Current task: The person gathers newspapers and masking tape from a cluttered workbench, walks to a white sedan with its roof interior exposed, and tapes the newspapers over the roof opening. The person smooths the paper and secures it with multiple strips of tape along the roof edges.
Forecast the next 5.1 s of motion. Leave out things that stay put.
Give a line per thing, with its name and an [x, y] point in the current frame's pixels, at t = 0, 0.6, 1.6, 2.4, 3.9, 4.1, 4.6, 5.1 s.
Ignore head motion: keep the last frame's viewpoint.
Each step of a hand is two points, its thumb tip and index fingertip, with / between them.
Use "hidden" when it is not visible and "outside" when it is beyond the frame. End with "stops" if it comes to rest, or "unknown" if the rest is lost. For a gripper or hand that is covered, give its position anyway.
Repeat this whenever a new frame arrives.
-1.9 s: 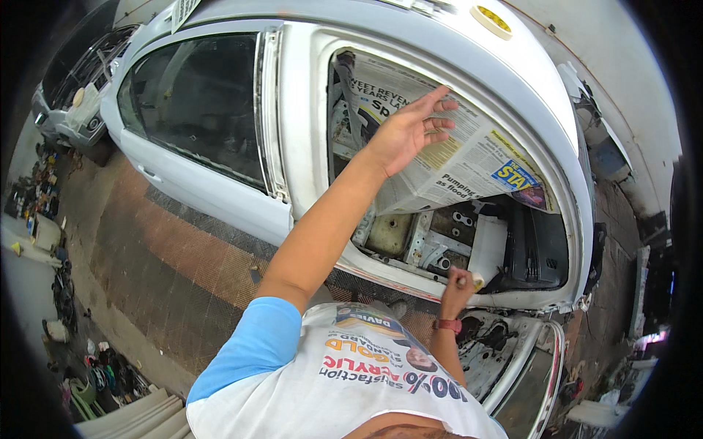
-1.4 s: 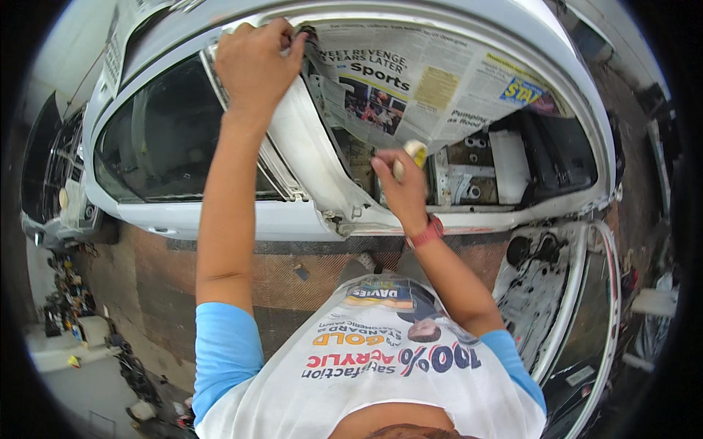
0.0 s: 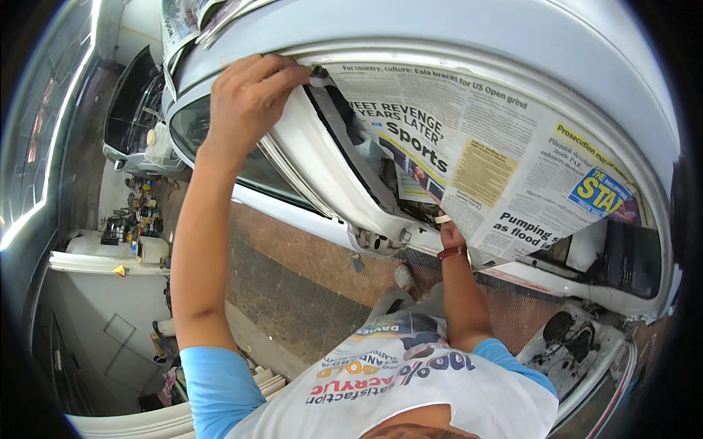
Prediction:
newspaper sheet with Sports headline: [470, 170] [496, 174] [490, 178] [473, 228] [464, 164] [459, 167] [459, 157] [452, 162]
masking tape roll: [444, 218] hidden [506, 285] hidden [432, 257] [415, 259] [423, 231] [421, 236]
left hand: [293, 80]/[302, 74] [326, 127]/[341, 119] [326, 88]/[325, 83] [323, 117]/[326, 109] [320, 98]/[340, 96] [321, 98]/[338, 95] [313, 87]/[331, 82] [296, 86]/[316, 81]
right hand: [460, 204]/[457, 198] [504, 236]/[504, 228] [492, 257]/[498, 245] [453, 340]/[463, 325] [427, 229]/[436, 230] [389, 240]/[406, 232] [406, 223]/[408, 216] [404, 226]/[407, 222]

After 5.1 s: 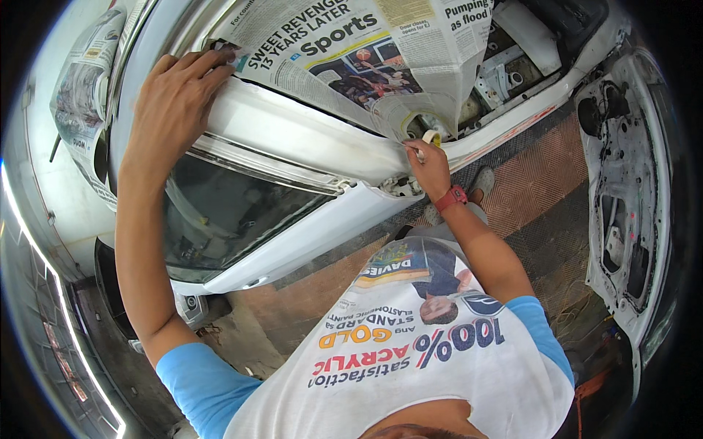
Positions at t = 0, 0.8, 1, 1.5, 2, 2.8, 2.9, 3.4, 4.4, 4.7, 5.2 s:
newspaper sheet with Sports headline: [384, 42] [371, 22] [371, 22] [374, 25] [367, 38] [343, 49] [340, 53] [333, 64] [353, 51] [379, 20] [376, 22]
masking tape roll: [429, 142] [271, 67] [309, 55] [305, 85] [428, 135] hidden hidden hidden [425, 141] [444, 153] [314, 83]
left hand: [209, 83]/[223, 67] [218, 76]/[228, 52] [220, 80]/[228, 63] [240, 85]/[239, 67] [239, 95]/[237, 73] [235, 103]/[234, 74] [235, 108]/[232, 80] [233, 117]/[228, 90] [232, 105]/[231, 77] [239, 105]/[235, 76] [242, 89]/[246, 66]
right hand: [409, 148]/[407, 143] [276, 92]/[270, 48] [289, 81]/[278, 58] [294, 94]/[285, 88] [403, 132]/[405, 128] [370, 133]/[374, 136] [369, 132]/[372, 136] [362, 146]/[371, 142] [408, 137]/[416, 141] [430, 148]/[437, 142] [321, 110]/[316, 79]

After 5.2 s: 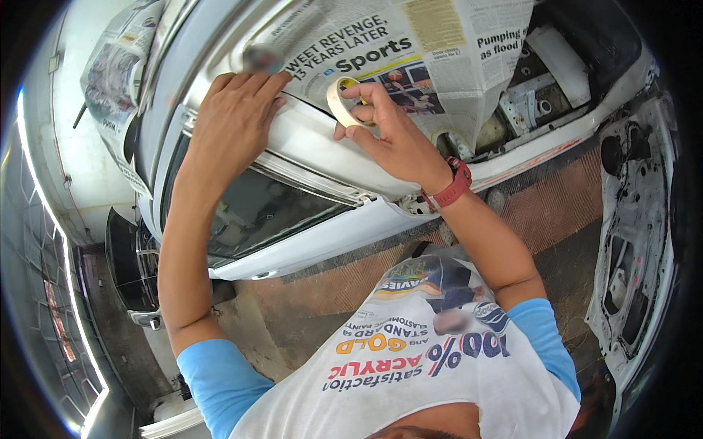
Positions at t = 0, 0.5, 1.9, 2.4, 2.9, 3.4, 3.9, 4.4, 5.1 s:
newspaper sheet with Sports headline: [415, 53] [392, 78] stops
masking tape roll: [349, 103] [306, 94] [388, 129] hidden hidden hidden hidden [430, 163] [418, 156]
left hand: [279, 100]/[285, 79] [281, 91]/[283, 79] [269, 80]/[268, 73] [269, 87]/[281, 85] [305, 126]/[302, 90] [356, 159]/[362, 128] stops
right hand: [353, 130]/[352, 99] [304, 115]/[305, 92] [367, 136]/[384, 144] [368, 137]/[384, 146] [366, 136]/[385, 145] [383, 132]/[388, 136] [422, 164]/[417, 154] [413, 161]/[418, 144] [404, 151]/[409, 153]

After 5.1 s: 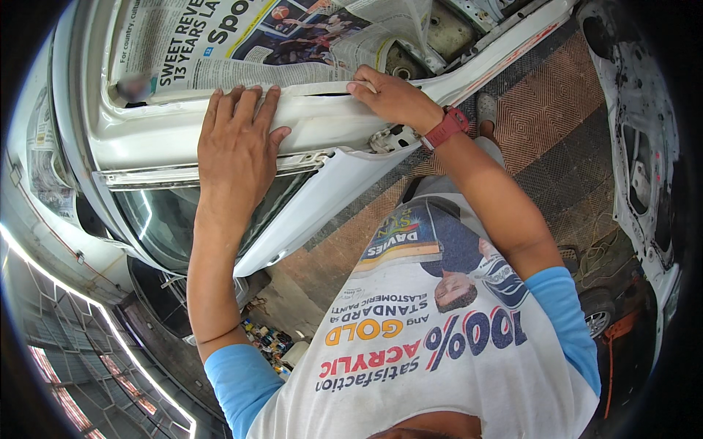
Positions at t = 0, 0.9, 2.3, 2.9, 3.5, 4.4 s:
newspaper sheet with Sports headline: [275, 22] [275, 22] [258, 22] [264, 15] stops
masking tape roll: [368, 87] [359, 84] [393, 90] [396, 93] hidden hidden
left hand: [278, 125]/[273, 86] [284, 124]/[279, 88] [358, 80]/[373, 78] [349, 95]/[350, 89] [341, 77]/[345, 70] [336, 78]/[338, 67]
right hand: [348, 88]/[358, 87] [340, 95]/[357, 90] [386, 96]/[387, 93] [382, 93]/[385, 95] [366, 91]/[382, 90] [355, 94]/[374, 80]

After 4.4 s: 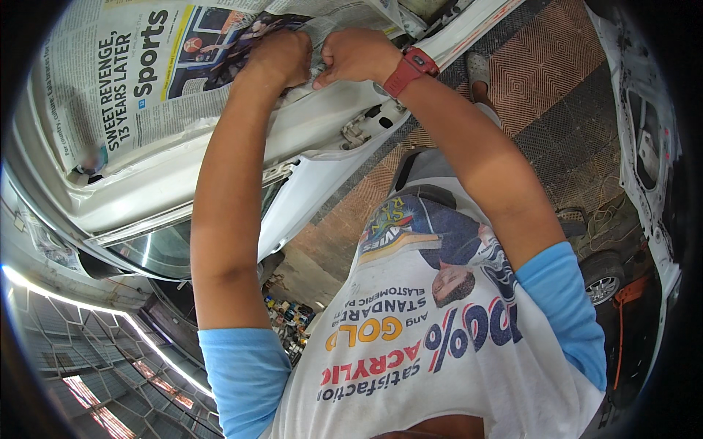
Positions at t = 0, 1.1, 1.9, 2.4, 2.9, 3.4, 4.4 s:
newspaper sheet with Sports headline: [192, 31] [189, 33] [184, 11] stops
left hand: [297, 71]/[299, 58] [300, 71]/[298, 62] [331, 122]/[309, 97] [337, 118]/[318, 98] [331, 69]/[325, 68] [330, 63]/[310, 77] [342, 81]/[323, 80]
right hand: [319, 87]/[339, 66] [323, 88]/[341, 64] [321, 87]/[341, 67] [365, 44]/[366, 42] [355, 47]/[356, 45] [350, 57]/[356, 52] [342, 70]/[347, 58]

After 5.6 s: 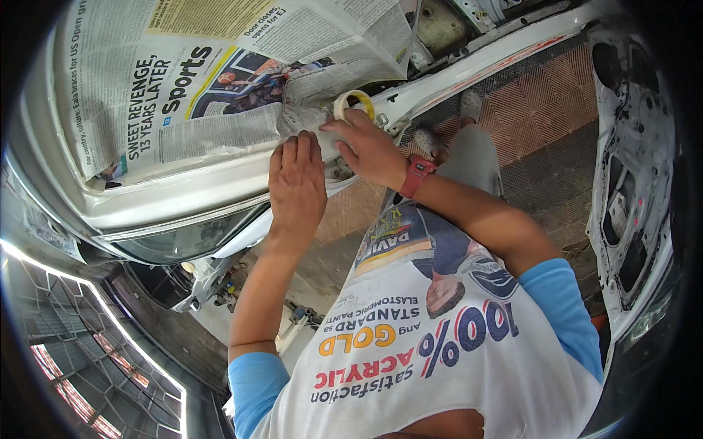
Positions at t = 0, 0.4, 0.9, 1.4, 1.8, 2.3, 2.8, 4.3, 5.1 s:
masking tape roll: [354, 109] [340, 105] [336, 102] [237, 128] [171, 132] [149, 138] [188, 187] [38, 223] [64, 152]
left hand: [318, 165]/[311, 134] [317, 160]/[313, 130] [238, 174]/[233, 151] [215, 179]/[203, 161] [183, 173]/[167, 161] [153, 216]/[132, 213] [211, 218]/[188, 199] [184, 224]/[165, 188] [131, 158]/[91, 221]
right hand: [340, 142]/[328, 123] [336, 141]/[322, 128] [340, 141]/[320, 128] [259, 180]/[217, 156] [200, 168]/[158, 156] [173, 171]/[145, 154] [215, 207]/[165, 172] [128, 213]/[117, 215] [118, 153]/[112, 162]

